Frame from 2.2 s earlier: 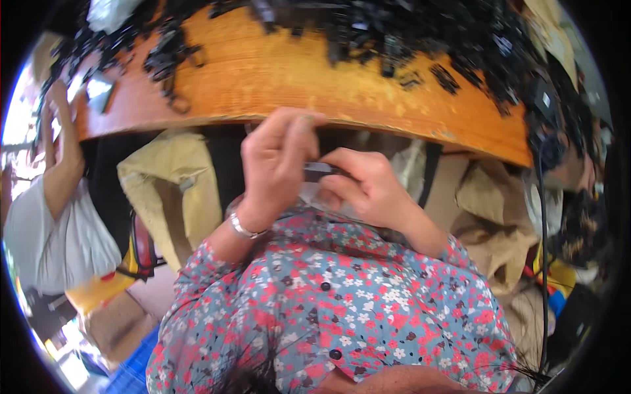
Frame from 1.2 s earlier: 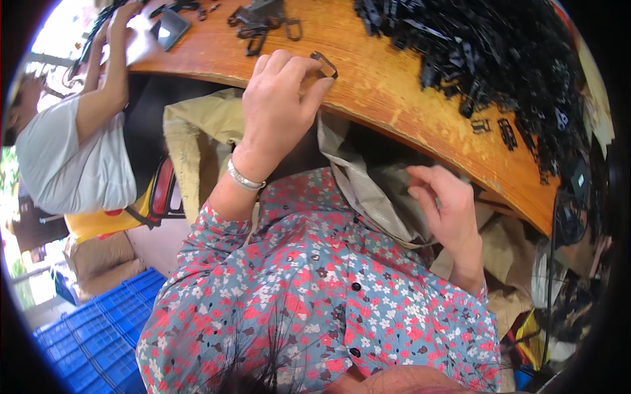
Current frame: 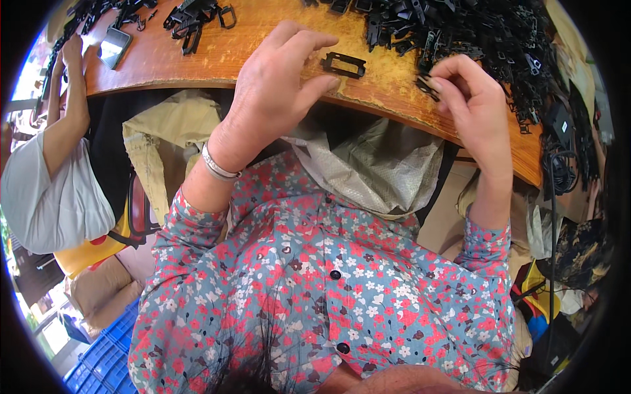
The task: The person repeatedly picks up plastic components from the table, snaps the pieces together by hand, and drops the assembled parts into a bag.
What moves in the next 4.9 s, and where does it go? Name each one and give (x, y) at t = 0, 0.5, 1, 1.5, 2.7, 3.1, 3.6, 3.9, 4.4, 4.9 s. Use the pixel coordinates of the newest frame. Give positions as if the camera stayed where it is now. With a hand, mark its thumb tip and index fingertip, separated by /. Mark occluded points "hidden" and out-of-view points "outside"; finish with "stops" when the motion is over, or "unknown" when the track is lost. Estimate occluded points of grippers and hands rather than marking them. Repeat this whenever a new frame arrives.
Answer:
black rectangular plastic frame: (344, 65) (342, 66) (345, 64) (391, 96) (368, 122) (401, 77) (391, 84) (383, 87) (384, 94) hidden
small black slotted plastic insert: (429, 88) (348, 63) (353, 61) hidden hidden hidden hidden hidden hidden hidden
black plastic lever cover: hidden hidden hidden (385, 26) (349, 39) (364, 58) (383, 63) (375, 73) (377, 81) hidden
left hand: (328, 75)/(329, 45) (334, 74)/(331, 52) (341, 73)/(334, 53) (386, 90)/(391, 75) (345, 47)/(336, 32) (355, 56)/(358, 40) (382, 80)/(377, 53) (378, 94)/(384, 60) (370, 94)/(385, 66) (397, 140)/(413, 134)
right hand: (434, 82)/(437, 78) (359, 59)/(362, 51) (358, 68)/(365, 65) (408, 100)/(382, 104) (383, 126)/(361, 118) (411, 86)/(396, 71) (383, 97)/(390, 81) (374, 101)/(391, 81) (364, 108)/(378, 78) (330, 172)/(327, 156)

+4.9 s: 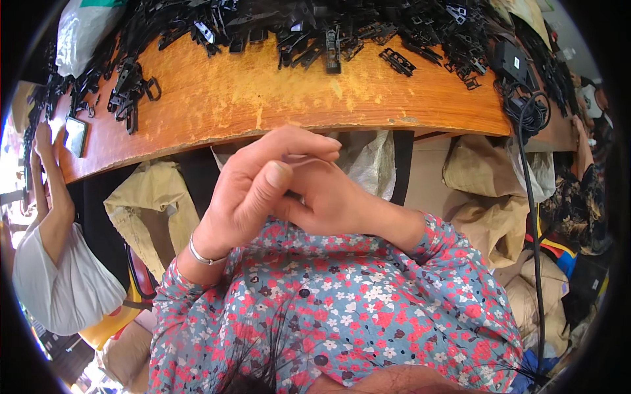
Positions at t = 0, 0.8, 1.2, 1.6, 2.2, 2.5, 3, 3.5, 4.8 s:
black rectangular plastic frame: hidden hidden hidden (130, 103) (182, 95) (175, 99) (185, 100) (214, 90) (203, 83)
flat black plastic clip plate: hidden hidden hidden hidden (186, 85) (186, 90) (196, 88) (231, 76) (226, 71)
small black slotted plastic insert: hidden hidden hidden hidden hidden hidden (364, 26) (360, 40) (328, 61)
left hand: (283, 167)/(325, 145) (249, 134)/(265, 137) (164, 139)/(174, 131) (138, 104)/(126, 93) (178, 92)/(172, 72) (179, 105)/(169, 86) (187, 110)/(180, 88) (217, 97)/(217, 75) (303, 95)/(292, 67)
right hand: (267, 204)/(259, 191) (280, 197)/(277, 191) (319, 161)/(323, 143) (370, 31)/(356, 22) (361, 34)/(356, 26) (365, 24)/(368, 19) (363, 29)/(368, 25) (360, 32)/(361, 34) (335, 50)/(326, 58)

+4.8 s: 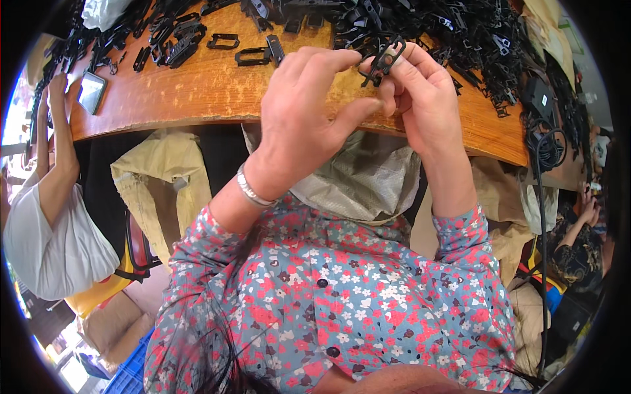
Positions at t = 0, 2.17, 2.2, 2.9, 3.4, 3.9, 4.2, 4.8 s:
black rectangular plastic frame: (252, 57) (252, 57) (252, 57) (249, 51) (318, 88) (337, 104) (383, 125) (381, 145)
small black slotted plastic insert: (384, 63) (340, 115) (339, 114) (341, 99) (327, 82) hidden hidden hidden
black lever cover with metal spring: (382, 61) (382, 61) (382, 61) (382, 61) (382, 61) (382, 61) (382, 61) (381, 76)
left hand: (355, 90)/(352, 61) (311, 104)/(311, 97) (305, 100)/(305, 94) (247, 67)/(241, 47) (318, 105)/(313, 63) (319, 105)/(342, 88) (352, 98)/(369, 83) (366, 78)/(382, 68)
right hand: (393, 54)/(382, 59) (351, 110)/(343, 100) (352, 110)/(344, 101) (343, 99)/(344, 94) (329, 88)/(333, 77) (337, 113)/(335, 109) (388, 123)/(375, 123) (380, 147)/(373, 141)

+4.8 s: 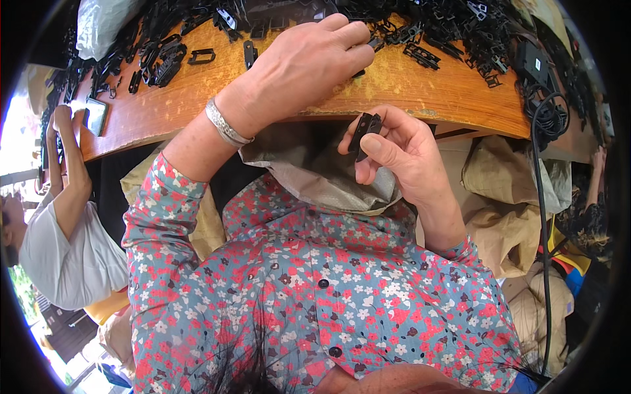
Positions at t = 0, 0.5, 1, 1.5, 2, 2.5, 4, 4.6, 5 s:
black rectangular plastic frame: (365, 136) (374, 86) (333, 89) (330, 87) (333, 90) (309, 113) hidden hidden hidden
black lever cover with metal spring: (359, 65) (328, 67) (320, 73) (318, 80) (318, 81) (287, 105) (300, 151) (272, 141) (279, 141)
left hand: (344, 69)/(359, 57) (323, 68)/(326, 34) (317, 93)/(318, 58) (326, 98)/(316, 58) (323, 97)/(320, 62) (225, 49)/(299, 40) (250, 90)/(322, 97) (232, 83)/(272, 81) (251, 99)/(273, 97)
right hand: (364, 138)/(357, 133) (364, 104)/(364, 86) (328, 111)/(336, 91) (322, 111)/(334, 84) (315, 109)/(323, 78) (300, 126)/(300, 103) (286, 163)/(283, 148) (278, 133)/(274, 153) (274, 131)/(270, 145)

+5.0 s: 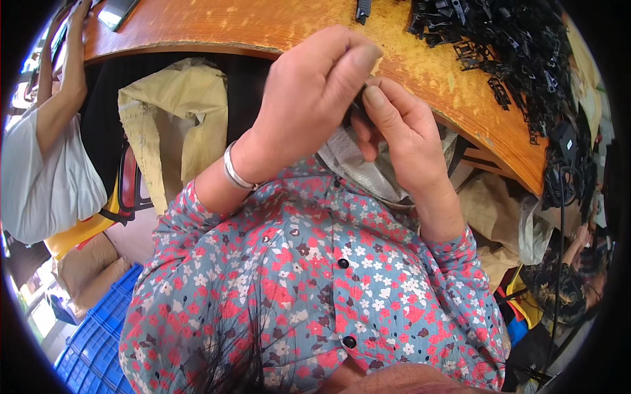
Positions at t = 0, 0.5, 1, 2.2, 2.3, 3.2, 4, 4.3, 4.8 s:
flat black plastic clip plate: (363, 10) (363, 10) (363, 10) (355, 7) (351, 11) (409, 69) (404, 76) stops
black lever cover with metal spring: (361, 102) (350, 101) (359, 117) hidden hidden hidden hidden hidden hidden
small black slotted plastic insert: hidden hidden hidden (448, 74) (439, 75) (431, 71) (418, 80) stops
left hand: (363, 47)/(370, 55) (352, 51)/(353, 63) (357, 78)/(364, 83) (349, 7)/outside (343, 10)/outside (399, 68)/(407, 49) (404, 97)/(415, 65) stops
right hand: (364, 90)/(342, 101) (346, 117)/(341, 111) (351, 128)/(347, 125) (449, 78)/(452, 63) (441, 82)/(443, 67) (433, 71)/(440, 59) (425, 81)/(435, 72) stops

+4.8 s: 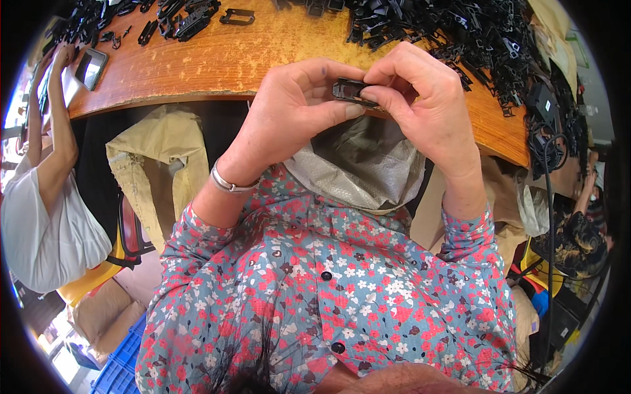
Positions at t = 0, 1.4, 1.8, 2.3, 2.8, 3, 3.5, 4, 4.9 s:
flat black plastic clip plate: (350, 92) (355, 95) (350, 85) (353, 82) (365, 86) (373, 87) (409, 121) (373, 140) (371, 130)
black plastic lever cover: hidden hidden hidden hidden hidden hidden (357, 31) (332, 44) (344, 45)
left hand: (355, 108)/(360, 77) (350, 89)/(359, 73) (337, 76)/(348, 60) (335, 72)/(347, 55) (343, 79)/(354, 67) (340, 74)/(348, 62) (354, 39)/(357, 22) (321, 47)/(322, 36) (336, 47)/(337, 36)
right hand: (370, 91)/(378, 80) (364, 101)/(366, 87) (355, 104)/(355, 73) (351, 100)/(353, 67) (362, 95)/(362, 74) (379, 92)/(376, 72) (410, 119)/(402, 106) (366, 146)/(360, 131) (363, 138)/(356, 126)

